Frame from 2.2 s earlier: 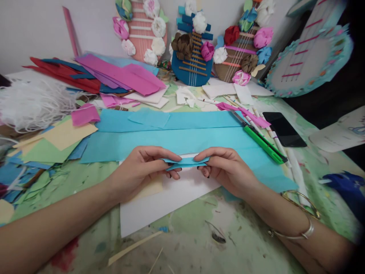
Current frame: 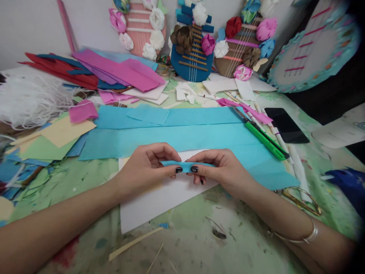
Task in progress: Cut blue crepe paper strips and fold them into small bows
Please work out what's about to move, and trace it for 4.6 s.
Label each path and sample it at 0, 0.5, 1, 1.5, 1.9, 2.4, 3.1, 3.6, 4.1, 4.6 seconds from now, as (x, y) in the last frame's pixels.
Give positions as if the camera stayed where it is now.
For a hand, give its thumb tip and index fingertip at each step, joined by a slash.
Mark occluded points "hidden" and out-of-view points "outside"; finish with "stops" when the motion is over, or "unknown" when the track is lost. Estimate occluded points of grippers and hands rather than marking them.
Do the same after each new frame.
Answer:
folded blue crepe paper piece: (186, 167) (185, 167) (186, 168) (186, 160) (187, 159) (189, 160) (189, 160) (190, 165) (186, 164) (186, 163)
left hand: (181, 169)/(178, 163) (184, 172)/(183, 166) (183, 172)/(179, 167) (178, 155)/(181, 153) (178, 164)/(184, 153) (179, 162)/(183, 160) (179, 168)/(183, 160) (174, 159)/(179, 158) (180, 167)/(180, 160) (178, 165)/(178, 164)
right hand: (191, 169)/(187, 167) (188, 174)/(184, 169) (188, 172)/(188, 170) (193, 161)/(191, 161) (194, 160)/(191, 158) (196, 160)/(193, 159) (198, 157)/(193, 157) (195, 175)/(190, 151) (195, 168)/(192, 168) (195, 167)/(192, 170)

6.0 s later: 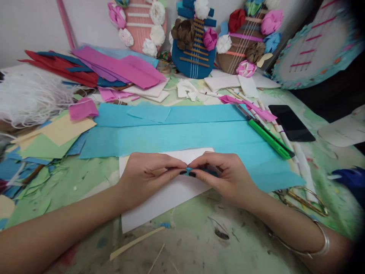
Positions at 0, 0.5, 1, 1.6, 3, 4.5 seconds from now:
folded blue crepe paper piece: (188, 170) (188, 172) (186, 174) (186, 169) (190, 162) (192, 161)
left hand: (180, 167)/(187, 169) (181, 169)/(185, 170) (181, 169)/(183, 173) (184, 172)/(181, 168) (177, 163)/(181, 161) (175, 171)/(191, 168)
right hand: (193, 172)/(189, 172) (194, 170)/(189, 173) (190, 176)/(187, 177) (194, 169)/(193, 174) (197, 166)/(197, 158) (203, 159)/(203, 160)

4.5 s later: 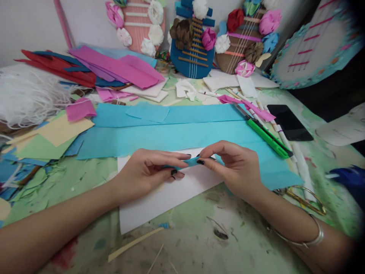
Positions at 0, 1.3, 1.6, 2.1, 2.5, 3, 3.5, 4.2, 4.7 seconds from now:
folded blue crepe paper piece: (190, 161) (201, 165) (203, 164) (199, 159) (199, 161) (196, 160) (196, 163) (182, 171) (182, 161)
left hand: (174, 171)/(189, 168) (174, 172)/(196, 171) (176, 174)/(198, 173) (172, 168)/(195, 165) (174, 168)/(193, 167) (173, 168)/(193, 163) (178, 170)/(198, 167) (177, 170)/(184, 172) (177, 164)/(180, 163)
right hand: (201, 159)/(202, 160) (193, 172)/(193, 156) (194, 171)/(194, 156) (201, 162)/(199, 155) (194, 166)/(193, 156) (205, 163)/(192, 154) (193, 166)/(186, 159) (189, 168)/(183, 169) (201, 160)/(188, 160)

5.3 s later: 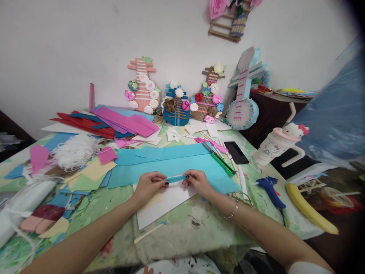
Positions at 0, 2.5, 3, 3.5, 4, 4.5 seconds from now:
left hand: (171, 182)/(167, 180) (199, 194)/(206, 189) (193, 197)/(196, 192) (195, 197)/(198, 194) (198, 202)/(204, 196) (196, 202)/(203, 200)
right hand: (185, 176)/(183, 179) (161, 149)/(164, 147) (160, 148)/(163, 145) unknown

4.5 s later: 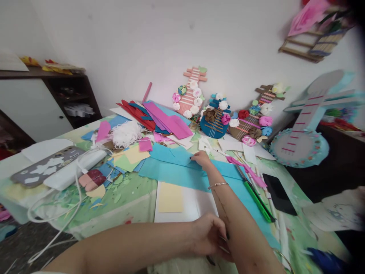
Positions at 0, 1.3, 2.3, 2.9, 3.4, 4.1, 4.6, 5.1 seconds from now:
square blue crepe paper piece: (181, 156) (196, 192) (194, 189) (193, 190) (194, 191) (195, 191) (194, 194) (193, 194)
small pale yellow paper: (171, 198) (152, 189) (153, 184) stops
white paper sheet: (188, 209) (190, 217) (182, 212) stops
left hand: (220, 237)/(229, 239) (188, 218)/(193, 192) (187, 186)/(190, 189) (184, 192)/(193, 198) (185, 196)/(192, 200) (188, 195)/(189, 201) stops
right hand: (190, 156)/(192, 155) (205, 196)/(201, 200) (207, 195)/(197, 189) (204, 198)/(196, 196) (203, 202)/(199, 204) (204, 199)/(200, 204) (200, 201)/(196, 205) (199, 209)/(197, 215)

